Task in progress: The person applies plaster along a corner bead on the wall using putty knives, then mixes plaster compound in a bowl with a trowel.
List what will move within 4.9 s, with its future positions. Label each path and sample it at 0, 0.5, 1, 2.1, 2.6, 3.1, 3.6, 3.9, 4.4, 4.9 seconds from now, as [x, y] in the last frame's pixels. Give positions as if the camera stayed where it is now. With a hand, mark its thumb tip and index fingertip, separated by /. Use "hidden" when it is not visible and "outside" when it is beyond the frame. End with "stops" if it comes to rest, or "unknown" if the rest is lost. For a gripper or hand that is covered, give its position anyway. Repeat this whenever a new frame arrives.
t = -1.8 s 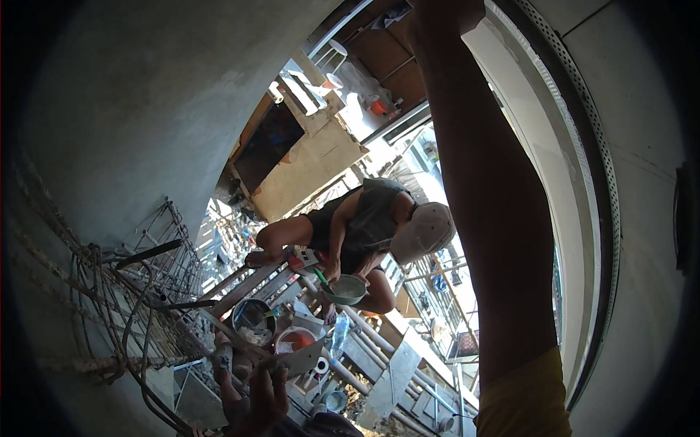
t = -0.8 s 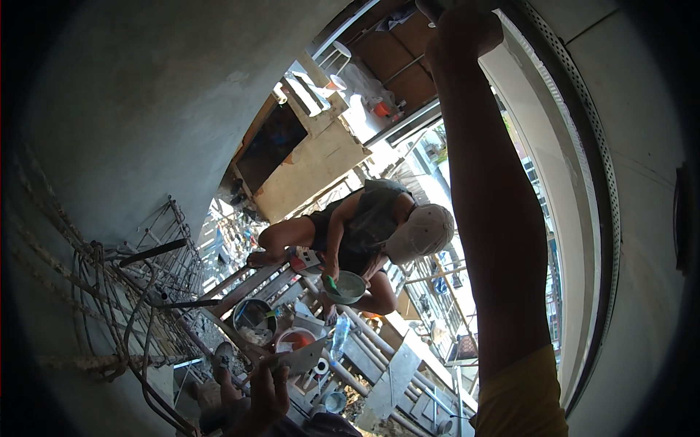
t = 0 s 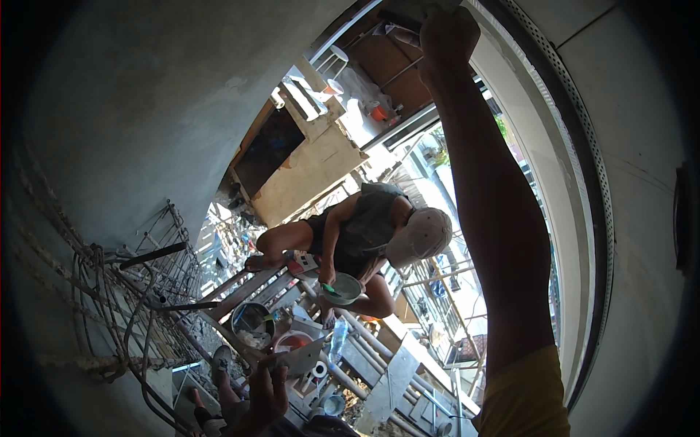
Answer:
wide steel putty knife: [300, 358] [298, 354] [263, 343] [291, 363] [288, 364] [295, 365] [293, 367] stops
narrow steel putty knife: [421, 15] [402, 49] [318, 377] outside [471, 20] [456, 5] [516, 69] [554, 138] [524, 117] [551, 145]
left hand: [284, 372]/[280, 360] [284, 367]/[279, 354] [255, 351]/[259, 330] [269, 363]/[270, 343] [267, 364]/[268, 343] [272, 364]/[268, 341] [272, 366]/[267, 341] [273, 367]/[268, 343] [275, 370]/[268, 343] [270, 367]/[266, 344]
right hand: outside/[426, 4] [407, 41]/[414, 23] [328, 361]/[326, 337] [454, 13]/outside [491, 47]/[488, 25] [471, 33]/[466, 5] [532, 111]/[533, 77] [568, 184]/[567, 146] [543, 168]/[542, 130] [559, 189]/[562, 155]

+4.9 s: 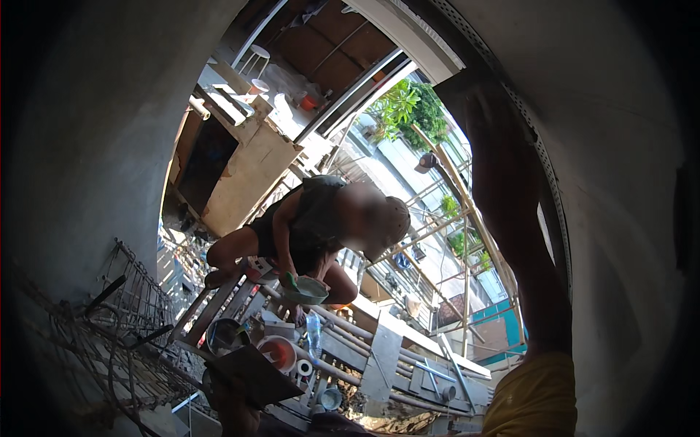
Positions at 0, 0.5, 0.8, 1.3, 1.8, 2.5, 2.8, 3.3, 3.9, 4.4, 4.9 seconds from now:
wide steel putty knife: [257, 377] [259, 379] [262, 379] [258, 379] [260, 383] [309, 390] [312, 398] [308, 396] [320, 386] [292, 385] [282, 391]
narrow steel putty knife: [459, 93] [521, 189] [533, 220] [546, 257] [555, 290] [369, 393] [343, 386] [349, 399] [382, 375] [543, 304] [538, 260]
left hand: [234, 377]/[228, 356] [238, 380]/[230, 357] [242, 379]/[239, 354] [235, 379]/[228, 358] [238, 381]/[227, 360] [285, 387]/[288, 378] [300, 394]/[298, 380] [300, 417]/[285, 399] [305, 401]/[318, 396] [281, 402]/[277, 389] [277, 405]/[272, 392]
right hand: [480, 137]/[474, 101] [535, 225]/[530, 196] [542, 250]/[540, 224] [550, 287]/[550, 263] [555, 310]/[557, 291] [374, 403]/[367, 391] [357, 403]/[349, 394] [365, 401]/[349, 394] [398, 381]/[380, 377] [528, 312]/[548, 292] [525, 270]/[550, 249]

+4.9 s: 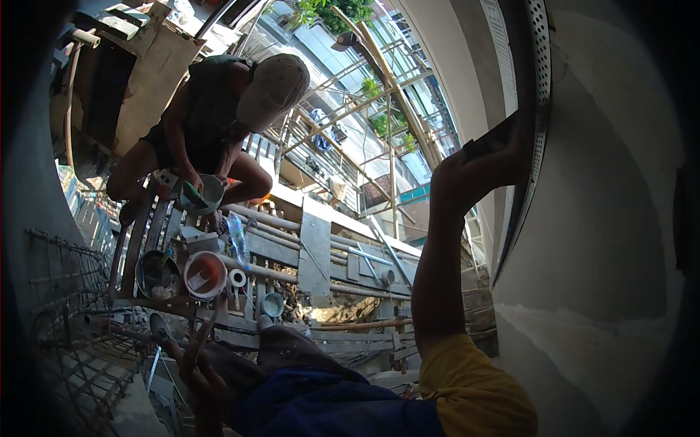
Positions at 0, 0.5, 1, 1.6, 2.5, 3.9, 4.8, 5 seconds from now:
wide steel putty knife: [201, 333] [203, 331] [207, 328] [216, 341] [177, 334] [184, 336] stops
narrow steel putty knife: [494, 137] [499, 126] [486, 145] [287, 280] [518, 196] [508, 131] [512, 191] [508, 168]
left hand: [202, 353]/[193, 337] [201, 354]/[191, 338] [197, 353]/[181, 335] [191, 343]/[184, 320] [161, 350]/[142, 337] [166, 354]/[146, 341] stops
right hand: [474, 147]/[513, 126] [476, 139]/[522, 119] [457, 160]/[492, 133] [300, 307]/[283, 295] [494, 215]/[526, 193] [499, 145]/[513, 122] [503, 196]/[515, 183] [498, 176]/[510, 161]

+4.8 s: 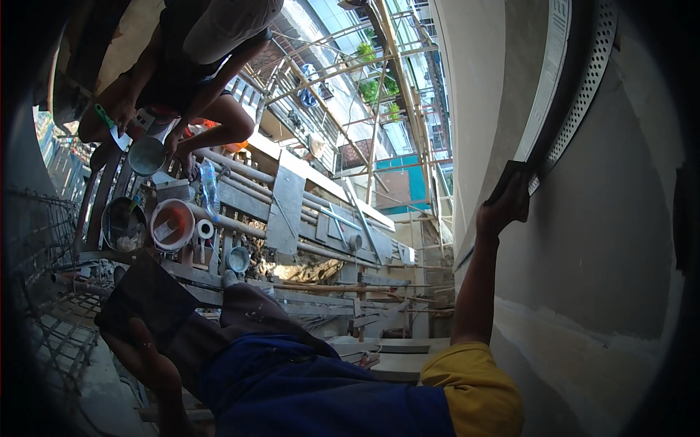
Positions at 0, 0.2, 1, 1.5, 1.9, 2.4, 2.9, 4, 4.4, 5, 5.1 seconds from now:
wide steel putty knife: [147, 299] [147, 301] [187, 331] [175, 317] stops
narrow steel putty knife: [513, 180] [517, 157] [285, 218] [537, 151] [548, 140] [538, 120] [531, 129] [507, 160] [516, 169] [511, 182] [508, 180]
left hand: [129, 321]/[110, 301] [128, 322]/[110, 305] [158, 334]/[147, 295] [148, 323]/[131, 295] stops
right hand: [502, 183]/[519, 173] [504, 162]/[521, 150] [293, 253]/[283, 234] [511, 162]/[551, 149] [508, 153]/[549, 146] [516, 120]/[558, 122] [513, 138]/[550, 133] [486, 159]/[519, 160] [504, 165]/[534, 169] [501, 176]/[528, 180] [500, 175]/[525, 179]

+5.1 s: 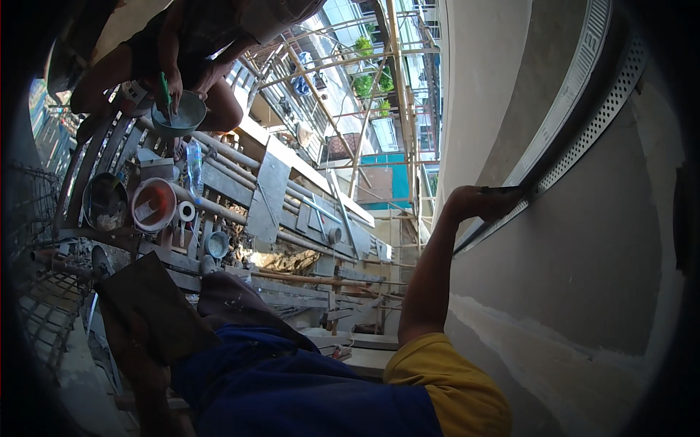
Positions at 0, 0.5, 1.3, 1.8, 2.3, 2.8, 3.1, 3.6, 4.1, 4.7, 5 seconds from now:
wide steel putty knife: [154, 308] [154, 299] [144, 303] [152, 307] [153, 306] [157, 303] [155, 307] [151, 304] [110, 292] [85, 279] [130, 242]
narrow steel putty knife: [503, 190] [488, 208] [448, 234] [469, 234] [482, 229] [495, 223] [497, 215] [394, 202] [225, 214] [264, 264] [278, 298]
left hand: [127, 314]/[111, 282] [128, 305]/[120, 277] [115, 305]/[103, 277] [123, 307]/[113, 276] [121, 307]/[109, 273] [128, 304]/[118, 271] [127, 307]/[116, 276] [126, 302]/[119, 274] [93, 299]/[81, 268] [71, 277]/[67, 274] [118, 226]/[114, 228]
right hand: [496, 184]/[520, 191] [469, 201]/[498, 206] [438, 233]/[451, 232] [454, 233]/[462, 235] [474, 228]/[482, 227] [478, 221]/[487, 221] [478, 211]/[488, 214] [387, 222]/[397, 203] [243, 232]/[232, 214] [266, 269]/[268, 270] [279, 302]/[281, 310]

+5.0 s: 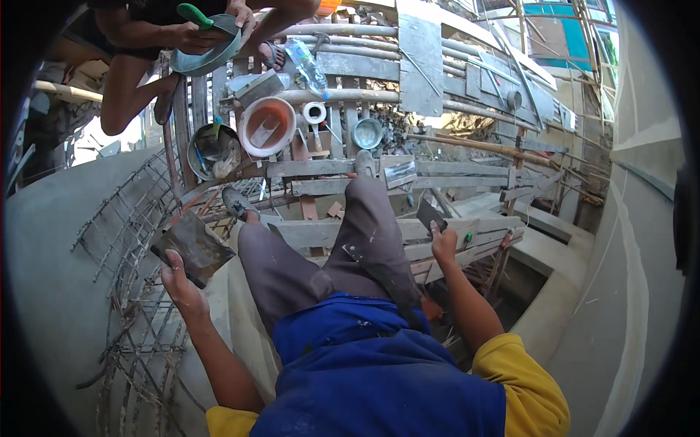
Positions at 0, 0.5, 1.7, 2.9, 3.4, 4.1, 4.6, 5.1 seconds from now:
wide steel putty knife: [195, 248] [145, 257] [166, 309] [178, 284] [291, 224] [331, 179] [352, 180] hidden
narrow steel putty knife: [431, 215] [402, 253] [555, 180] [377, 147] [370, 130] [373, 130] [397, 141] [427, 144]
light blue mixing bowl: [367, 133] [367, 133] [367, 133] [367, 133] [355, 130] [358, 125] [382, 135] [403, 131]
left hand: [169, 251]/[177, 239] [118, 256]/[124, 239] [142, 308]/[144, 293] [178, 278]/[165, 278] [302, 216]/[286, 221] [320, 175]/[311, 166] [370, 149]/[359, 136] [395, 148]/[391, 125]
right hand: [431, 222]/[434, 230] [403, 256]/[403, 267] [555, 188]/[556, 175] [379, 150]/[379, 151] [376, 130]/[376, 132] [381, 133]/[380, 134] [401, 144]/[398, 143] [431, 151]/[431, 146]

